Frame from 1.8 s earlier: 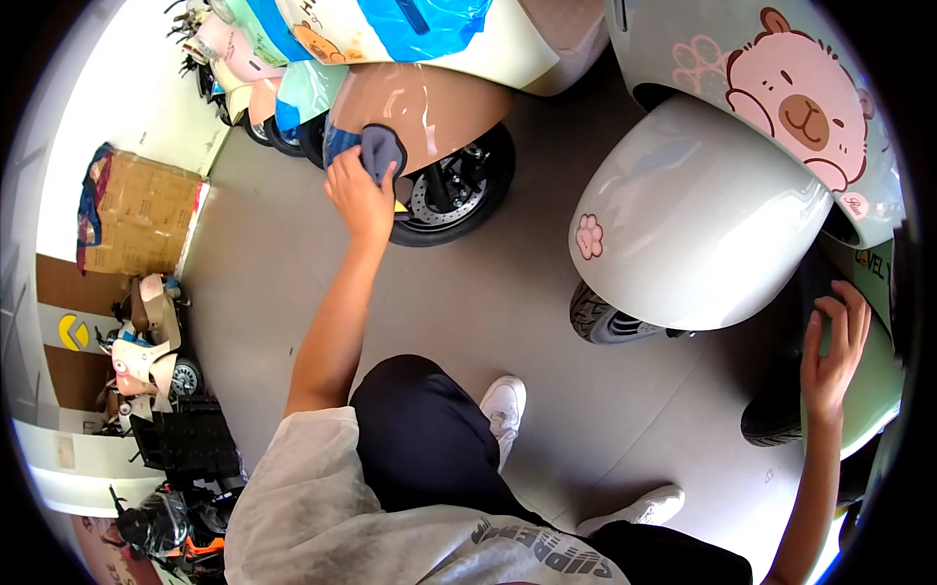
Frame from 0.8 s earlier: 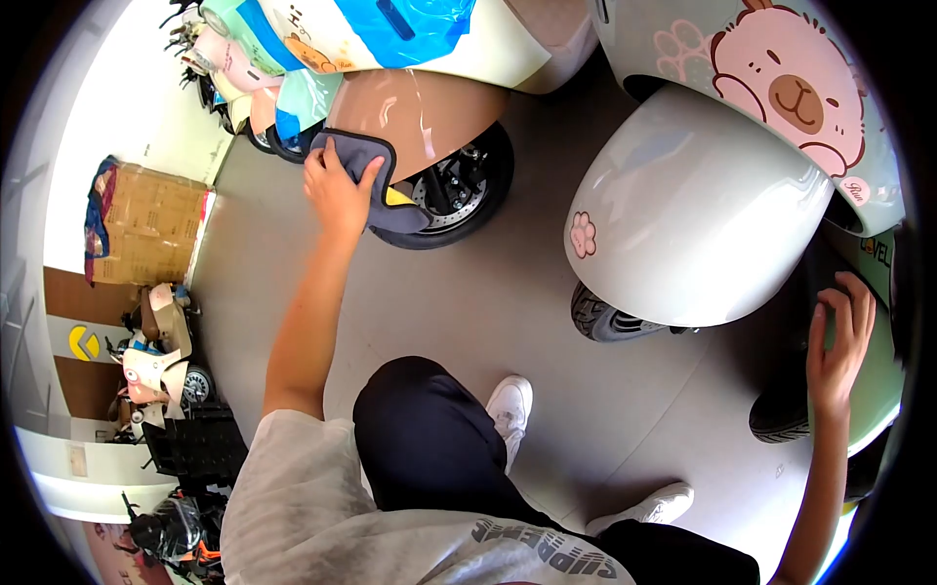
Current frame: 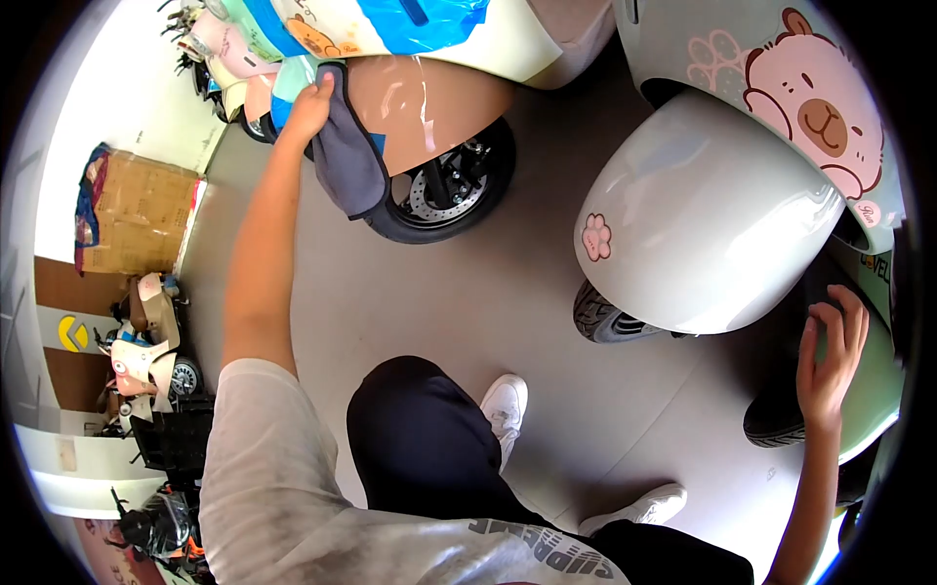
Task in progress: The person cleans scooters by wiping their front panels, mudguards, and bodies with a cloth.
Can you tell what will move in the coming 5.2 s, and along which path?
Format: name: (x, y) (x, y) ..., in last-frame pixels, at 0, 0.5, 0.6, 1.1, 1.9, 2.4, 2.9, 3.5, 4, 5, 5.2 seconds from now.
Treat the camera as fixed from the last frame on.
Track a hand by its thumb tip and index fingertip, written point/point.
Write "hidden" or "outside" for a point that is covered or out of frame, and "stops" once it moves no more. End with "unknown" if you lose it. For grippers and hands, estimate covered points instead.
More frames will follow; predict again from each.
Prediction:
gray cleaning cloth with yellow underside: (347, 151) (375, 144) (360, 149) (387, 151) (391, 132) (431, 124) (382, 146) (343, 118) (366, 134) (376, 118) (371, 107)
left hand: (332, 74)/(322, 93) (368, 100)/(333, 86) (340, 84)/(329, 88) (355, 95)/(336, 80) (473, 108)/(406, 58) (506, 118)/(499, 80) (359, 90)/(324, 74) (351, 55)/(364, 70) (340, 66)/(327, 61) (376, 52)/(348, 32) (373, 41)/(336, 28)
right hand: (824, 321)/(824, 311) (818, 315)/(817, 303) (818, 318)/(817, 307) (817, 327)/(816, 316) (737, 297)/(748, 289) (724, 287)/(736, 279) (740, 293)/(754, 264) (735, 286)/(764, 204) (707, 239)/(707, 149) (614, 109)/(636, 77) (606, 90)/(620, 62)

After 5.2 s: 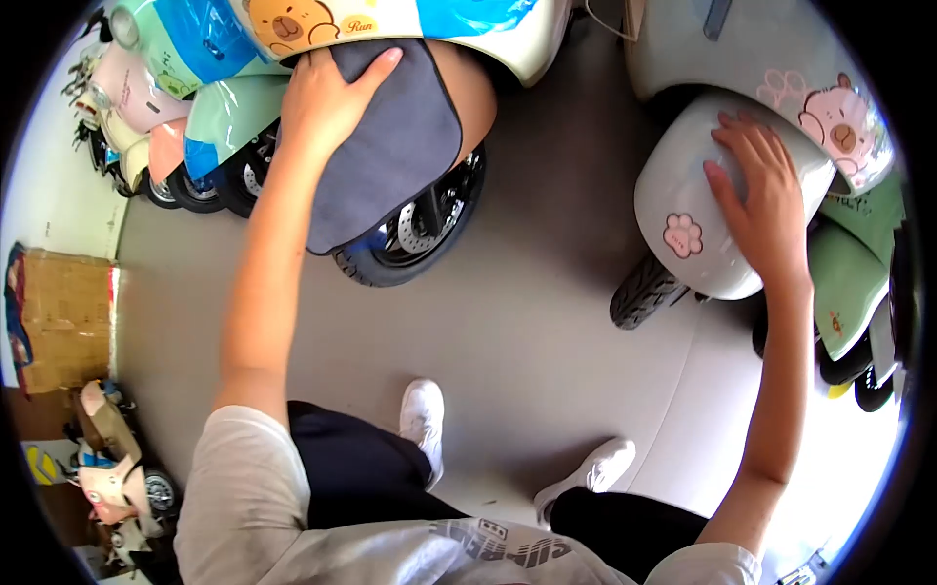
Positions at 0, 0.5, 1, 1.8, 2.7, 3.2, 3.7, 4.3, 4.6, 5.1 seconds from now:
gray cleaning cloth with yellow underside: (381, 143) (328, 131) (367, 139) (384, 136) (384, 132) (376, 138) (373, 121) (372, 120) (362, 76) (369, 74)
left hand: (395, 52)/(321, 35) (300, 48)/(318, 67) (404, 87)/(331, 35) (403, 109)/(415, 55) (450, 128)/(461, 79) (431, 127)/(391, 52) (399, 101)/(315, 35) (404, 97)/(327, 27) (380, 37)/(238, 7) (421, 48)/outside
right hand: (721, 159)/(727, 134) (746, 193)/(758, 142) (725, 185)/(730, 144) (486, 225)/(485, 190) (603, 400)/(603, 398) (598, 408)/(596, 406) (597, 411)/(595, 410) (455, 72)/(465, 90) (431, 28)/(443, 3) (430, 54)/outside

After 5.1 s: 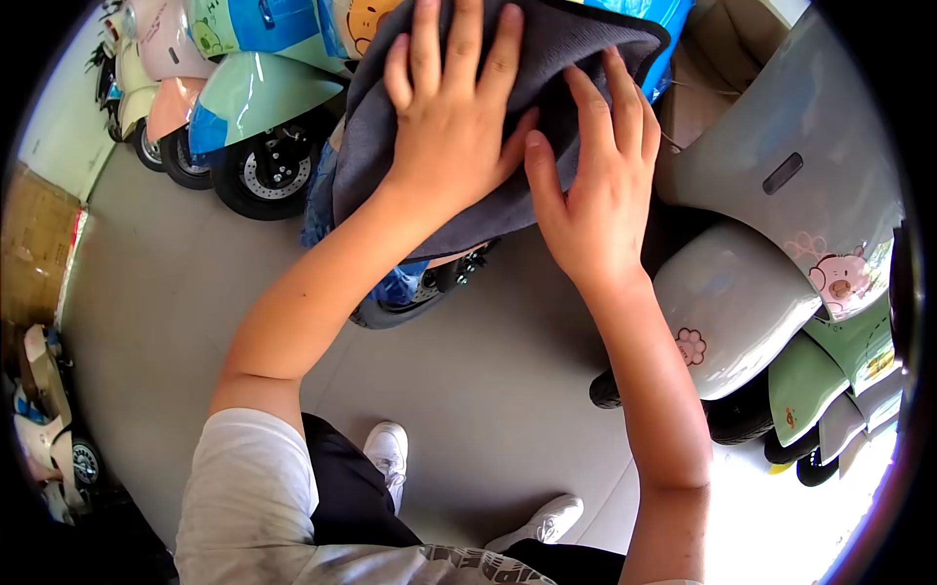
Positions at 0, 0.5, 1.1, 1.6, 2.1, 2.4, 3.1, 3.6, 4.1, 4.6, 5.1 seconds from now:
gray cleaning cloth with yellow underside: (476, 132) (477, 124) (474, 130) (475, 111) (471, 101) (473, 100) (466, 41) outside outside outside outside
left hand: (527, 120)/(517, 14) outside (431, 32)/outside (406, 6)/(368, 16) (360, 13)/outside (486, 44)/outside outside unknown
right hand: (546, 138)/(577, 72) (549, 161)/(583, 80) (563, 181)/(592, 116) (565, 178)/(600, 97) (563, 178)/(599, 98) (567, 180)/(600, 98) (636, 304)/(648, 238) (727, 353)/(760, 316) (784, 344)/(816, 325) (807, 336)/(828, 321) (804, 336)/(826, 324)

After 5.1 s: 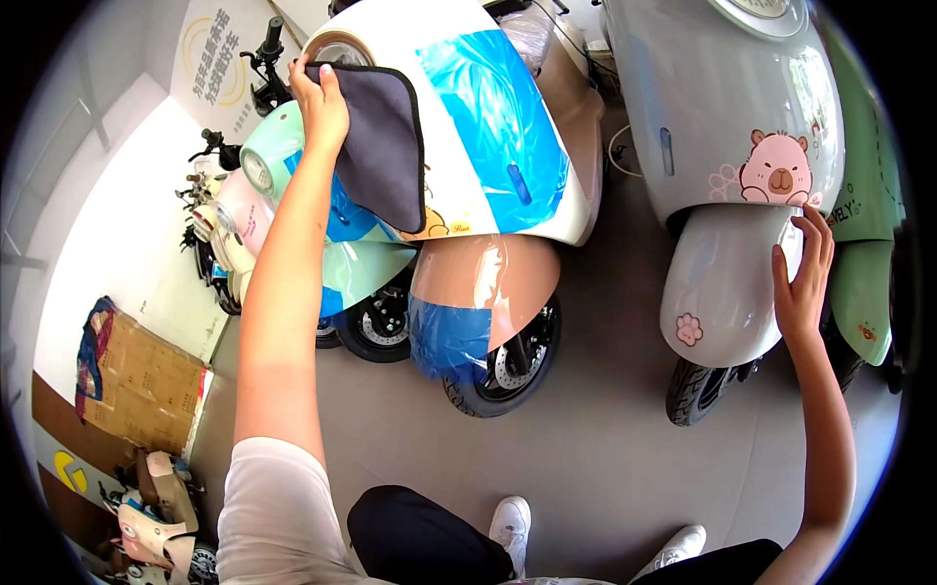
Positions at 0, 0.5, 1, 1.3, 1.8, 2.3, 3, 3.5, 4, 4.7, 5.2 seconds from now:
gray cleaning cloth with yellow underside: (378, 143) (366, 88) (360, 78) (357, 71) (349, 67) (388, 85) (420, 80) (453, 94) (438, 111) (385, 85) (356, 73)
left hand: (326, 65)/(303, 58) (300, 10)/(291, 17) outside/(375, 14) outside/(374, 11) outside outside (509, 21)/outside (513, 42)/(505, 8) (466, 34)/outside unknown
right hand: (786, 247)/(798, 217) (788, 242)/(800, 213) (831, 147)/(840, 138) (844, 127)/(830, 122) (838, 183)/(827, 176) stops

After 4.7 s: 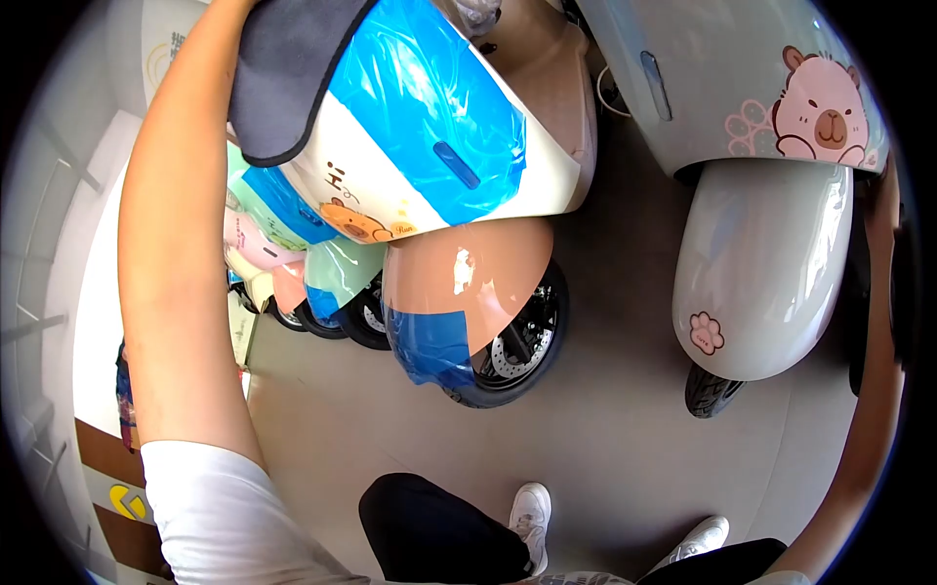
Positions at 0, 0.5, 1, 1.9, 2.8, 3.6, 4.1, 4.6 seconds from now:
gray cleaning cloth with yellow underside: (289, 85) (266, 79) (252, 90) (232, 110) (320, 210) (426, 338) (445, 319) (440, 313)

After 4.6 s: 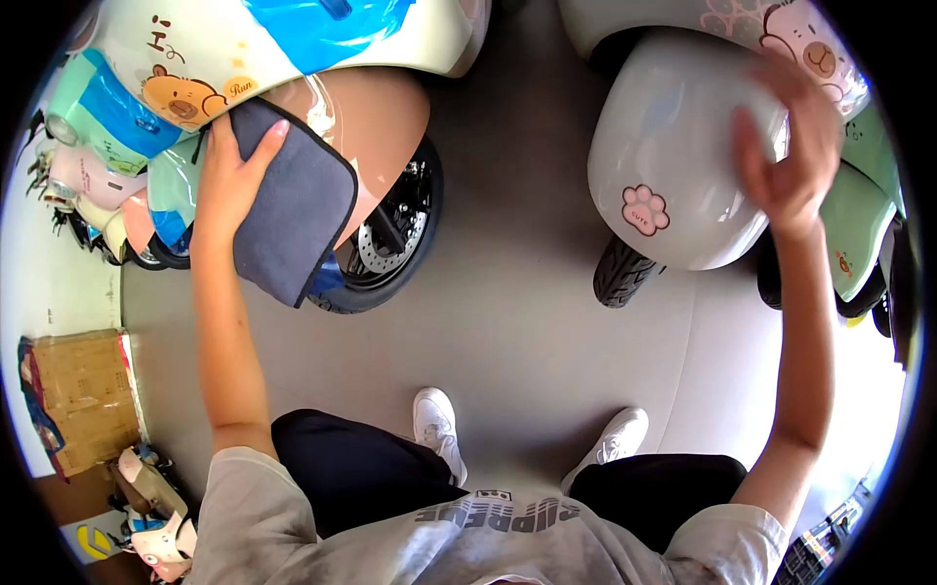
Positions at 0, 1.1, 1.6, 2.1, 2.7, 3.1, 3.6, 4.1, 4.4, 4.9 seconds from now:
gray cleaning cloth with yellow underside: (293, 202) (311, 182) (322, 176) (311, 202) (266, 212) (256, 229) (268, 221) (301, 216) (306, 214) (302, 204)
left hand: (280, 123)/(233, 91) (389, 168)/(394, 124) (408, 161)/(408, 122) (303, 130)/(241, 99) (213, 149)/(243, 144) (219, 179)/(247, 169) (213, 163)/(237, 148) (308, 154)/(226, 108) (294, 142)/(229, 106) (282, 137)/(262, 123)
right hand: (752, 97)/(764, 78) (721, 126)/(715, 54) (723, 119)/(714, 56) stops

